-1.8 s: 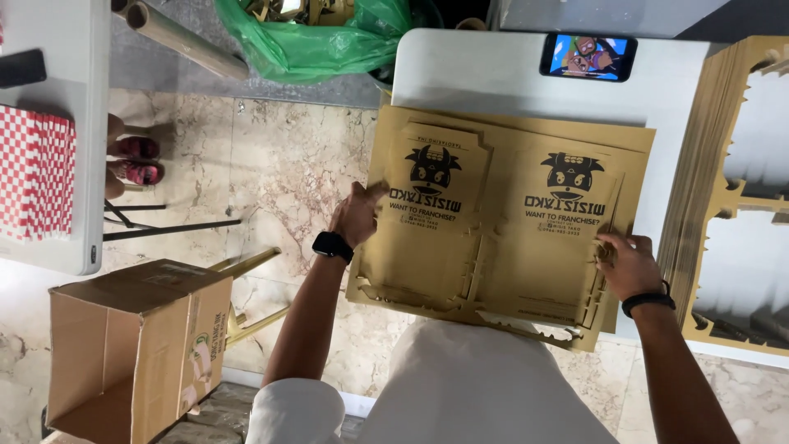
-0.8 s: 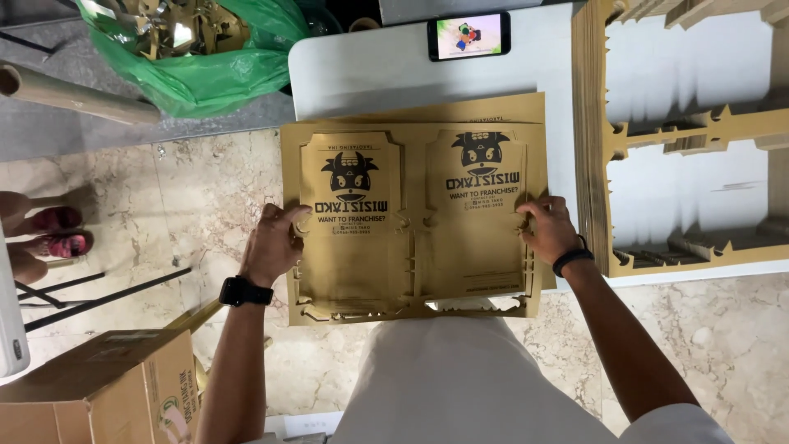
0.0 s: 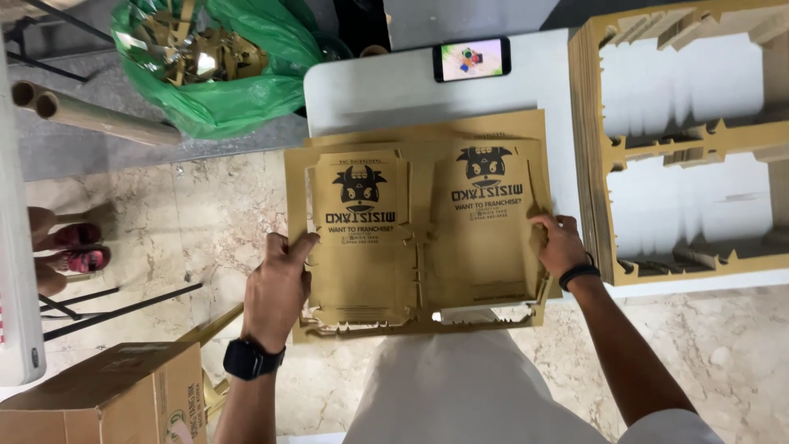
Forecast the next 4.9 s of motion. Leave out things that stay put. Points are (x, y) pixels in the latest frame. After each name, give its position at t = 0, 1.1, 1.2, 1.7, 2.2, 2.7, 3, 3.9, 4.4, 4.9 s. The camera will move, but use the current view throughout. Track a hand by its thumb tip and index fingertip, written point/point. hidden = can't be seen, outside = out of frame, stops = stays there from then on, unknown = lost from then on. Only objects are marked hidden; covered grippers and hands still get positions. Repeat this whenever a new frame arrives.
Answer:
die-cut brown cardboard frame bunch: (419, 234) (430, 233) (444, 221) (421, 213) (423, 217) (415, 215) (445, 216) (421, 235) (421, 229) (420, 228)
left hand: (300, 275)/(317, 243) (245, 288)/(226, 240) (215, 291)/(175, 253) (286, 228)/(297, 209) (313, 232)/(326, 206) (257, 243)/(281, 207) (194, 237)/(225, 204) (305, 242)/(320, 223) stops
right hand: (543, 241)/(531, 219) (716, 258)/(698, 209) (751, 257)/(758, 203) (567, 215)/(549, 197) (546, 214)/(535, 187) (621, 227)/(615, 190) (686, 230)/(682, 189) (539, 241)/(531, 217) (534, 236)/(528, 213) (535, 236)/(530, 212)

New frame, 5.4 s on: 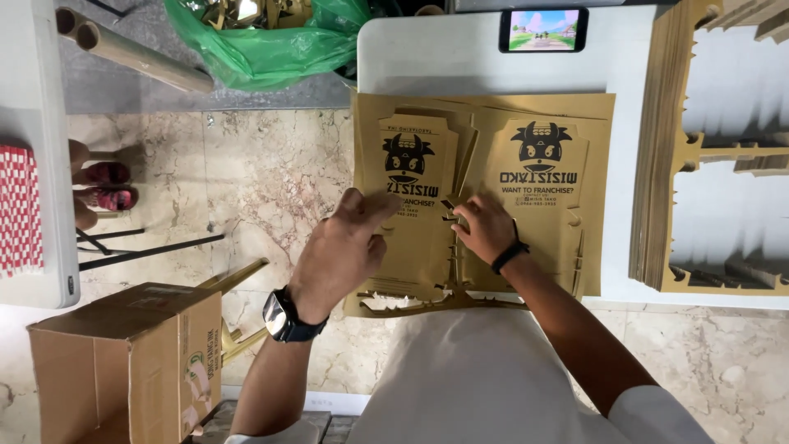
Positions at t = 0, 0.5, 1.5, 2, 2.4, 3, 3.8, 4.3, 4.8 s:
die-cut brown cardboard frame bunch: (459, 207) (453, 204) (459, 205) (459, 209) (460, 221) (631, 197) outside outside outside
left hand: (380, 236)/(403, 206) (388, 249)/(423, 220) (379, 241)/(418, 215) (370, 268)/(402, 238) (346, 250)/(375, 215) (305, 186)/(343, 147) outside outside outside
right hand: (458, 224)/(461, 215) (452, 214)/(451, 210) (556, 244)/(568, 197) (568, 240)/(565, 214) (604, 259)/(597, 231) outside outside (779, 293)/outside (779, 282)/outside

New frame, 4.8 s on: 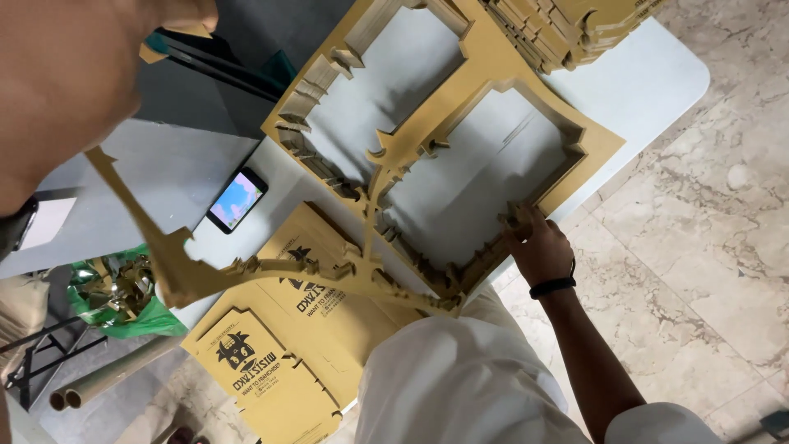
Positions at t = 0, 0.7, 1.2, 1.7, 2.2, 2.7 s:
die-cut brown cardboard frame bunch: (394, 154) (417, 121) (419, 121) (421, 115) (429, 117) (422, 128)
left hand: (133, 68)/outside (208, 10)/outside outside outside outside (259, 29)/(311, 18)

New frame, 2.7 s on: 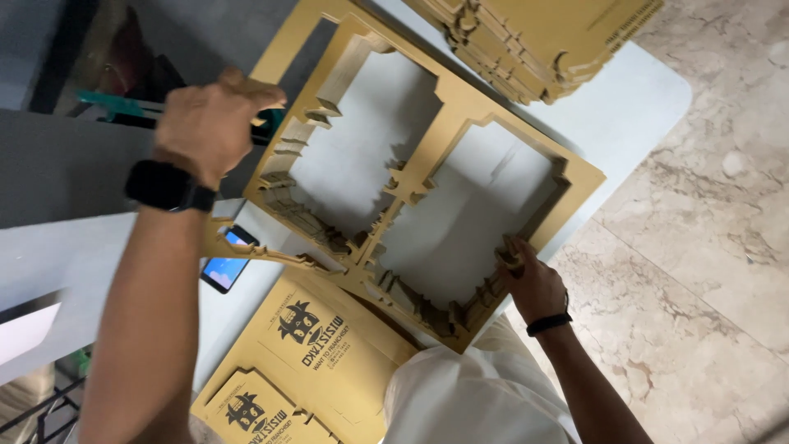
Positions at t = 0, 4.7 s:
left hand: (233, 115)/(285, 95) (203, 99)/(288, 59)

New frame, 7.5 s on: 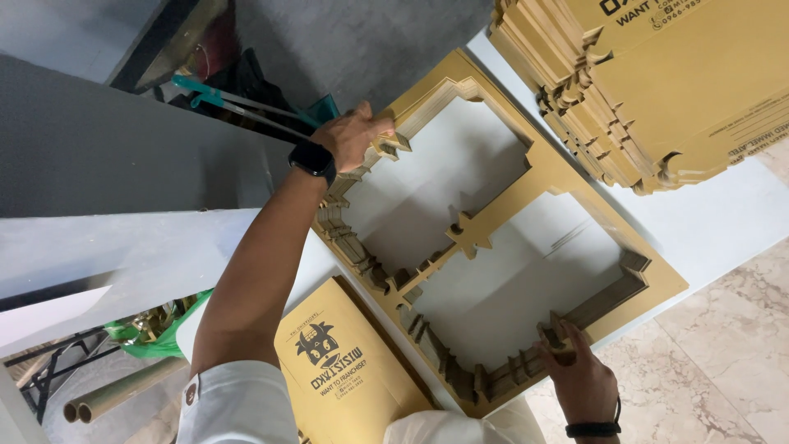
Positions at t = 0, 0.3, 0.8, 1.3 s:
left hand: (346, 144)/(388, 135) (354, 143)/(397, 133) (362, 147)/(404, 136) (352, 154)/(404, 127)

